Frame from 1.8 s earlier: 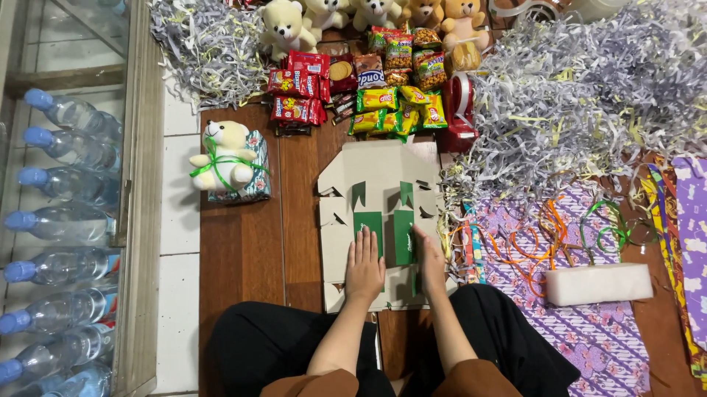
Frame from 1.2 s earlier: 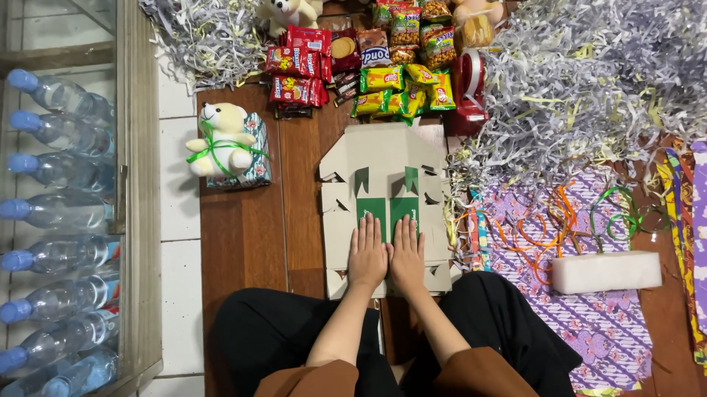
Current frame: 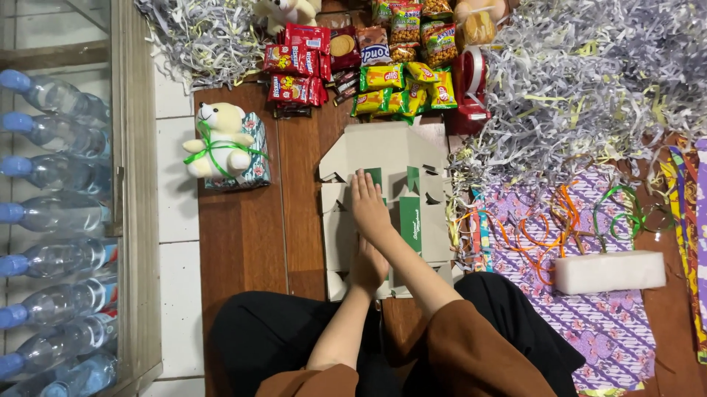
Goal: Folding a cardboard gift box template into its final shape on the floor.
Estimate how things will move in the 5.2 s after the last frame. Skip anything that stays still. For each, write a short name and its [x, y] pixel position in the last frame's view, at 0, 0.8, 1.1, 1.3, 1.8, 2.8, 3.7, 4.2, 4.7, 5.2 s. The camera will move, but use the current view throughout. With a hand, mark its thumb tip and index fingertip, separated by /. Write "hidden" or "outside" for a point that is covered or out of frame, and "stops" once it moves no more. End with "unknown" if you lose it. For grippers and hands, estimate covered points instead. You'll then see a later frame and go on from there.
left hand: [385, 247]/[378, 223] [384, 248]/[377, 223] [385, 250]/[377, 224] [385, 250]/[378, 225] [384, 246]/[379, 223] [384, 245]/[376, 219] [382, 246]/[376, 220] [343, 261]/[327, 245] [336, 262]/[321, 252] [337, 261]/[328, 254]
right hand: [361, 203]/[354, 176] [370, 203]/[357, 178] [371, 206]/[357, 179] [370, 213]/[356, 187] [365, 207]/[356, 186] [393, 198]/[399, 176] [435, 246]/[431, 230] [446, 254]/[456, 239] [447, 262]/[463, 246] [447, 264]/[463, 252]

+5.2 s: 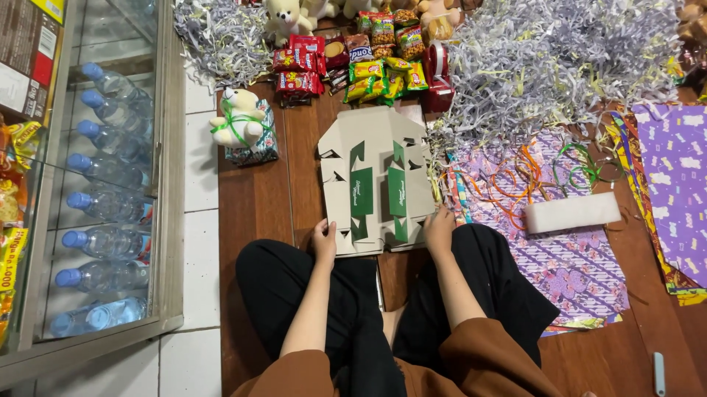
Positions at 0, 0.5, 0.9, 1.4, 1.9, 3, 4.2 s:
left hand: [334, 223]/[327, 221] [333, 227]/[325, 223] [352, 213]/[344, 204] [356, 207]/[349, 202] [336, 216]/[326, 208] [346, 220]/[339, 231] [351, 223]/[351, 230]
right hand: [426, 218]/[440, 207] [419, 217]/[429, 200] [352, 247]/[361, 231] [350, 251]/[359, 232] [355, 238]/[352, 223] [362, 231]/[353, 221] [363, 228]/[355, 216]

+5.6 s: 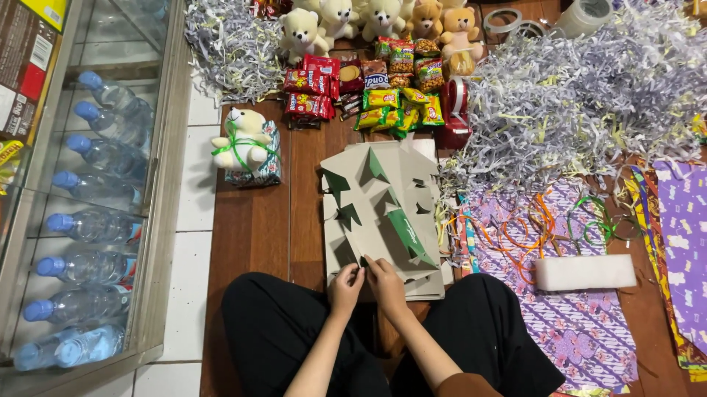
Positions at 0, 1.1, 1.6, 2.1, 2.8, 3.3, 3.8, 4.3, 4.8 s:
left hand: [363, 271]/[358, 267] [370, 264]/[365, 273] [348, 256]/[339, 242] [353, 258]/[349, 235] [358, 265]/[353, 234] [360, 267]/[358, 236] [359, 268]/[356, 236] [354, 265]/[352, 236] [354, 254]/[351, 236]
right hand: [369, 271]/[365, 257] [397, 249]/[416, 224] [401, 262]/[402, 243] [409, 260]/[411, 235] [406, 273]/[406, 264] [413, 251]/[413, 250] [422, 247]/[426, 240] [425, 249]/[431, 245] [426, 246]/[431, 243]

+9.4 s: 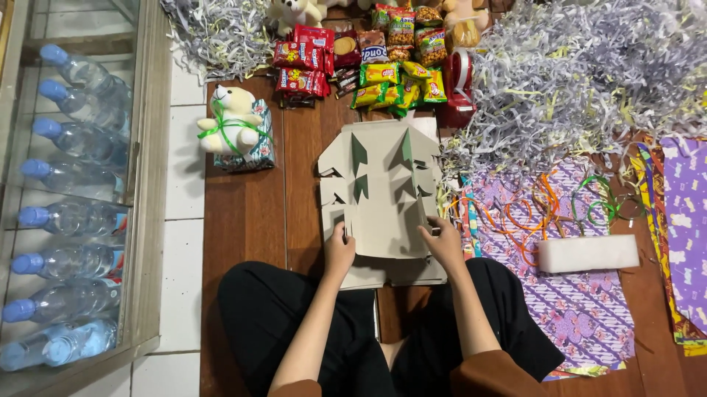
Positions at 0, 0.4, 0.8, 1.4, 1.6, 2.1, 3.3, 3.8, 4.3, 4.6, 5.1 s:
left hand: [350, 237]/[345, 223] [356, 236]/[352, 223] [358, 240]/[353, 225] [360, 242]/[353, 225] [360, 243]/[352, 217] [371, 263]/[355, 236] [366, 271]/[349, 255] [360, 260]/[347, 243] [361, 253]/[347, 238] [359, 249]/[347, 233] [356, 247]/[348, 230]
right hand: [418, 228]/[428, 219] [423, 235]/[432, 222] [432, 235]/[435, 229] [436, 233]/[436, 226] [427, 237]/[435, 226] [434, 227]/[435, 221] [424, 235]/[423, 222] [423, 236]/[422, 218] [425, 235]/[425, 235] [427, 234]/[430, 233] [415, 243]/[422, 231]

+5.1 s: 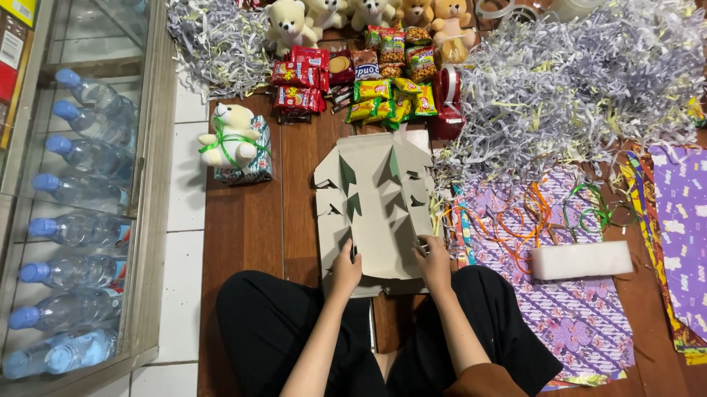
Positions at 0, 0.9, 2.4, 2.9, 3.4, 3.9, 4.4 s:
left hand: [357, 256]/[349, 240] [421, 220]/[430, 217] [430, 234]/[430, 229] [425, 233]/[423, 227] [432, 239]/[429, 237] [430, 235]/[435, 220] [372, 245]/[352, 230]
right hand: [414, 250]/[420, 239] [433, 246]/[440, 240] [429, 244]/[433, 246] [433, 240]/[435, 242] [426, 242]/[430, 245] stops

